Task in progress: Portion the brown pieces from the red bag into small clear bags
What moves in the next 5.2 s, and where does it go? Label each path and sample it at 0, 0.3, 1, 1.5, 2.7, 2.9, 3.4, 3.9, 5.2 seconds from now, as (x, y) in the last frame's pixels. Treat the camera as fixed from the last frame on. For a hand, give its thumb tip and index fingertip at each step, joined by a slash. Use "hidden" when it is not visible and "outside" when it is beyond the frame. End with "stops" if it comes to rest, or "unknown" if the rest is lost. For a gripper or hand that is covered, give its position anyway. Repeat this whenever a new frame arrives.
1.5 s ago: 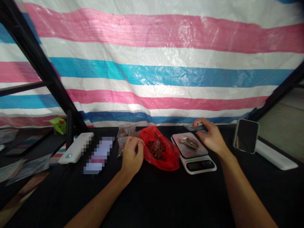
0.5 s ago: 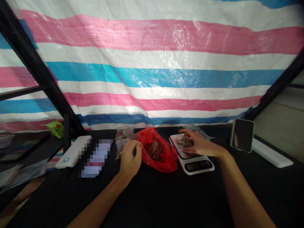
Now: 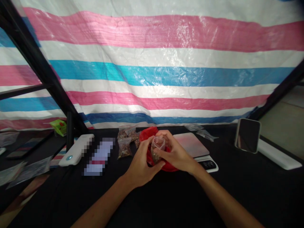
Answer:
small clear bag of brown pieces: (158, 148) (147, 148) (148, 149) (143, 147) (148, 150) (146, 149) (137, 145) (139, 145) (154, 151)
small clear scoop cup: (157, 146) (157, 146) (157, 139) (160, 136) (152, 143) (159, 138) (156, 154) hidden hidden
left hand: (161, 160)/(156, 140) (152, 152)/(153, 144) (154, 151)/(153, 144) (149, 145)/(148, 142) (152, 149)/(152, 148) (150, 147)/(149, 147) (141, 141)/(141, 144) (142, 142)/(142, 144) (160, 160)/(148, 139)
right hand: (157, 151)/(157, 136) (161, 150)/(151, 142) (161, 142)/(155, 135) (163, 142)/(154, 135) (160, 146)/(150, 142) (160, 143)/(154, 136) (157, 168)/(153, 166) (153, 170)/(151, 171) (154, 147)/(154, 138)

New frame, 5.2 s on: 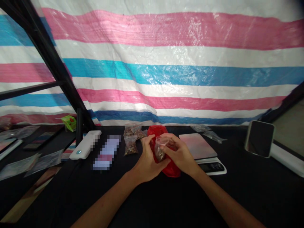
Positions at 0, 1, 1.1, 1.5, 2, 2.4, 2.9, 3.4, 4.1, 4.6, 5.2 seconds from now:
small clear bag of brown pieces: (161, 148) (195, 142) (195, 142) (196, 142) (194, 139) (179, 144) (194, 139) (196, 140) hidden hidden hidden
left hand: (166, 158)/(154, 136) (158, 151)/(158, 141) (159, 153)/(160, 142) (159, 153)/(163, 143) (147, 143)/(149, 137) stops
right hand: (161, 145)/(161, 136) (200, 127)/(195, 125) (198, 128)/(195, 125) (193, 139)/(191, 129) (190, 142)/(188, 132) (179, 148)/(171, 137) (195, 143)/(187, 133) (202, 141)/(193, 126) (182, 137)/(180, 138) (185, 137)/(182, 138) (195, 139)/(191, 138)

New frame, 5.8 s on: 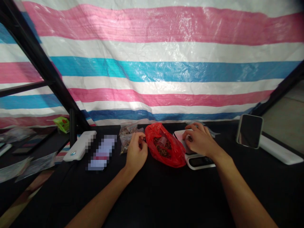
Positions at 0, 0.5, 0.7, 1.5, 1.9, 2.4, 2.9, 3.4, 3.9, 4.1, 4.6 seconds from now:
small clear bag of brown pieces: (190, 138) (192, 138) (193, 138) (197, 139) (197, 139) (181, 139) (174, 142) (189, 135) (193, 139) (193, 139) (190, 137)
right hand: (188, 139)/(184, 140) (189, 133)/(186, 134) (189, 134)/(186, 135) (201, 133)/(194, 119) (205, 143)/(193, 128) (182, 142)/(173, 135) (172, 147)/(165, 137) (190, 139)/(180, 130) (201, 132)/(191, 125) (200, 132)/(188, 123) (196, 140)/(185, 128)

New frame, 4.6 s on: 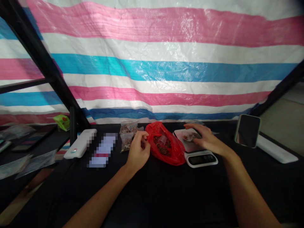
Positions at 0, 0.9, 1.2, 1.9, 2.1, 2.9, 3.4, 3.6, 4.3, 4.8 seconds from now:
small clear bag of brown pieces: (190, 136) (160, 143) (156, 144) (158, 145) (160, 146) (158, 147) (159, 148) (159, 147) (157, 147) (160, 148)
left hand: (147, 142)/(149, 137) (159, 150)/(160, 140) (153, 147)/(159, 140) (156, 141)/(158, 141) (157, 142)/(159, 141) (158, 141)/(160, 142) (159, 143)/(159, 143) (159, 142)/(158, 144) (158, 141)/(157, 143) (156, 143)/(154, 146)
right hand: (195, 139)/(185, 127) (158, 147)/(162, 133) (163, 139)/(165, 131) (164, 140)/(165, 132) (164, 139)/(167, 134) (162, 139)/(164, 132) (161, 139)/(163, 132) (161, 140)/(163, 132) (160, 140)/(163, 131) (158, 143)/(160, 130)

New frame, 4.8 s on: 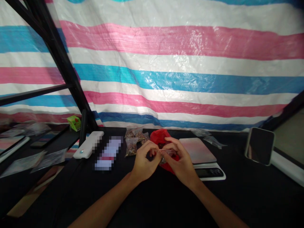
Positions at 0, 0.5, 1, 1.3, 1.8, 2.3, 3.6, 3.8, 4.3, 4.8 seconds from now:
small clear bag of brown pieces: (164, 157) (131, 137) (134, 139) (131, 146) stops
small clear zip bag: (200, 133) (200, 133) (201, 133) (192, 127) (157, 157) (155, 164) (151, 151) (152, 153) (149, 151) (150, 158)
small clear scoop cup: hidden (167, 147) (167, 147) (167, 147) hidden hidden (166, 157) (167, 156) (164, 158) (163, 154)
red plastic bag of brown pieces: (166, 150) (166, 150) (166, 150) (166, 150) (166, 150) (166, 150) (166, 150) (169, 156) stops
left hand: (160, 151)/(159, 154) (133, 135)/(133, 131) (138, 138)/(141, 137) (143, 139)/(146, 140) (156, 142)/(162, 150) (167, 159)/(165, 161) (155, 151)/(154, 151) (155, 152)/(155, 153) (155, 151)/(154, 151) (153, 152)/(153, 151)
right hand: (163, 151)/(165, 139) (200, 134)/(199, 129) (207, 133)/(204, 130) (200, 129)/(196, 128) (167, 156)/(159, 154) (165, 156)/(161, 155) (166, 163)/(163, 155) (166, 161)/(163, 154) (165, 162)/(165, 157) (165, 158)/(166, 155)

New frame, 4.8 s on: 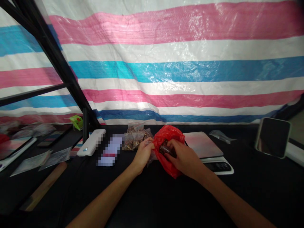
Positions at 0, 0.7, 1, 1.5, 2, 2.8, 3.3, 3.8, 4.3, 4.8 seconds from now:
small clear zip bag: (151, 154) (151, 155) (150, 149) (154, 145) (157, 149) (155, 145) (161, 155) (153, 149) (143, 138) (145, 137)
small clear scoop cup: (166, 149) (167, 148) (166, 147) (166, 141) (163, 149) (171, 138) (173, 144) (177, 143) (179, 139) (174, 146)
red plastic bag of brown pieces: (169, 150) (168, 150) (168, 150) (171, 151) (171, 151) (171, 151) (171, 151) (168, 145) (168, 142) (167, 145)
left hand: (155, 147)/(155, 146) (156, 147)/(156, 144) (155, 144)/(154, 142) (158, 146)/(158, 137) (168, 154)/(166, 145) (162, 144)/(159, 141) (170, 157)/(164, 154) (157, 155)/(154, 147) (155, 143)/(150, 134) (159, 141)/(149, 130)
right hand: (168, 154)/(168, 150) (166, 152)/(165, 145) (168, 152)/(166, 145) (167, 146)/(164, 137) (166, 152)/(160, 144) (175, 142)/(171, 137) (176, 144)/(170, 140) (179, 147)/(176, 141) (181, 143)/(177, 138) (179, 150)/(171, 144)

